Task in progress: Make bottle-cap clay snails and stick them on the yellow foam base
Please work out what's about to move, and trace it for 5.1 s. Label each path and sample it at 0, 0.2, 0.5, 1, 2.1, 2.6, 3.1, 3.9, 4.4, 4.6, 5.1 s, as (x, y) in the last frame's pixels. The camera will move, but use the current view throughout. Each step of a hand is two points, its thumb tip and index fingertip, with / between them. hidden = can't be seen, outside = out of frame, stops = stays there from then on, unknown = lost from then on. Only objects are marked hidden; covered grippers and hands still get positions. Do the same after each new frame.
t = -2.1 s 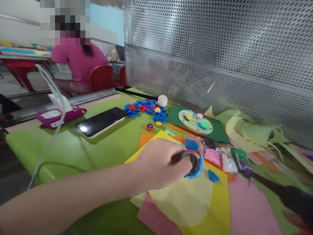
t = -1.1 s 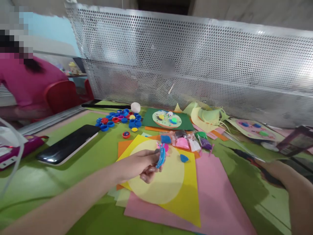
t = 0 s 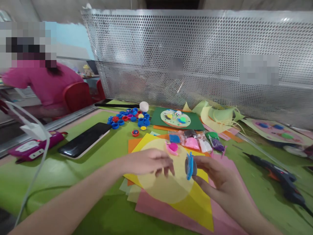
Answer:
blue clay snail with dark bottle-cap shell: (190, 166) (187, 161) (185, 165) (185, 170) (180, 169) (179, 169) (180, 170) (182, 170) (184, 170) (185, 168) (183, 171)
left hand: (175, 161)/(172, 175) (158, 136)/(157, 145) (151, 142)/(152, 146) (137, 163)/(149, 154) (136, 162)/(150, 155) (147, 166)/(168, 158) (156, 182)/(180, 170) (157, 175)/(182, 161) (159, 187)/(177, 168) (162, 185)/(178, 165) (160, 181)/(178, 158)
right hand: (195, 174)/(190, 163) (193, 167)/(189, 158) (193, 172)/(187, 161) (193, 178)/(186, 164) (197, 179)/(184, 168) (195, 182)/(182, 180) (194, 180)/(180, 178) (194, 182)/(181, 179) (193, 182)/(181, 177) (189, 185)/(179, 177) (187, 185)/(175, 178)

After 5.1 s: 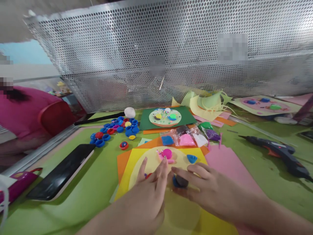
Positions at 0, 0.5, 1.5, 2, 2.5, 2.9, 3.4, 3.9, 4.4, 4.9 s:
piece of blue clay: (192, 159) (192, 159) (190, 167) (189, 173) (185, 189) (183, 173) (186, 186) (192, 211) (176, 190) (157, 167)
left hand: (157, 200)/(173, 166) (157, 202)/(173, 167) (147, 175)/(159, 147) (197, 214)/(180, 169) (182, 194)/(184, 176) (187, 194)/(188, 174) (181, 182)/(191, 196) (204, 227)/(210, 223) (190, 201)/(194, 209) (163, 167)/(167, 176)
right hand: (189, 195)/(174, 190) (187, 194)/(172, 188) (203, 160)/(185, 157) (188, 172)/(184, 178) (184, 199)/(179, 199) (200, 178)/(187, 167) (209, 181)/(193, 173) (197, 218)/(173, 193) (196, 214)/(178, 189) (196, 185)/(186, 155)

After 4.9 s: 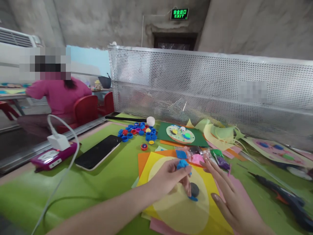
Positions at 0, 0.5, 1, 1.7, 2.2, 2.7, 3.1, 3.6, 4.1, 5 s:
piece of blue clay: (183, 166) (188, 166) (189, 171) (186, 175) (188, 171) (194, 184) (194, 186) (194, 182) (192, 177) (190, 173)
left hand: (193, 164)/(190, 175) (188, 161)/(193, 188) (190, 169)/(190, 186) (199, 180)/(192, 188) (198, 168)/(190, 191) (195, 171)/(198, 207) (199, 177)/(194, 202) (194, 173)/(194, 197) (197, 168)/(194, 192) (199, 177)/(197, 174)
right hand: (210, 191)/(206, 164) (195, 176)/(189, 165) (205, 179)/(196, 175) (206, 187)/(194, 183) (201, 179)/(196, 174) (198, 188)/(197, 186) (202, 182)/(202, 191) (200, 172)/(196, 170) (211, 162)/(205, 171) (202, 165)/(205, 178)

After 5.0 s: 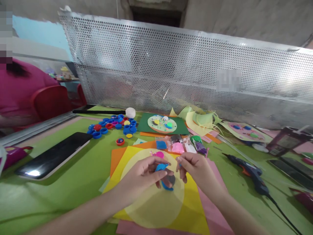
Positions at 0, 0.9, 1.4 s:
left hand: (170, 171)/(170, 166) (169, 170)/(167, 159) (171, 168)/(170, 170)
right hand: (175, 156)/(179, 170) (177, 159)/(172, 153) (177, 162)/(175, 165)

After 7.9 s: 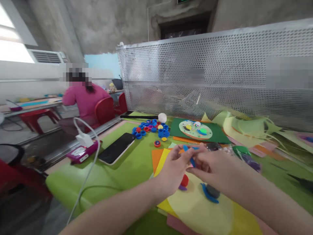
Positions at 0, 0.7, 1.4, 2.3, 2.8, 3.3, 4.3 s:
piece of blue clay: (191, 157) (195, 156) (193, 156) hidden hidden (223, 176) hidden
magenta bottle cap: hidden hidden hidden hidden hidden (152, 122) (233, 185)
left hand: (194, 147)/(188, 150) (192, 147)/(193, 144) (192, 145)/(187, 146) (165, 131)/(165, 129) (155, 125)/(153, 121) (156, 122)/(154, 119) (218, 180)/(227, 179)
right hand: (190, 166)/(205, 175) (194, 166)/(198, 169) (193, 163)/(203, 169) unknown

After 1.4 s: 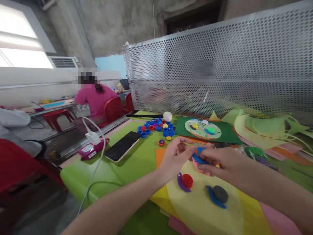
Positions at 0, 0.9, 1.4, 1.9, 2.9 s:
piece of blue clay: (199, 157) hidden hidden (234, 180) hidden
magenta bottle cap: hidden hidden hidden (157, 121) (244, 192)
left hand: (198, 146)/(192, 146) (170, 130)/(169, 128) (160, 123)/(158, 119) (161, 121)/(159, 118) (226, 184)/(237, 184)

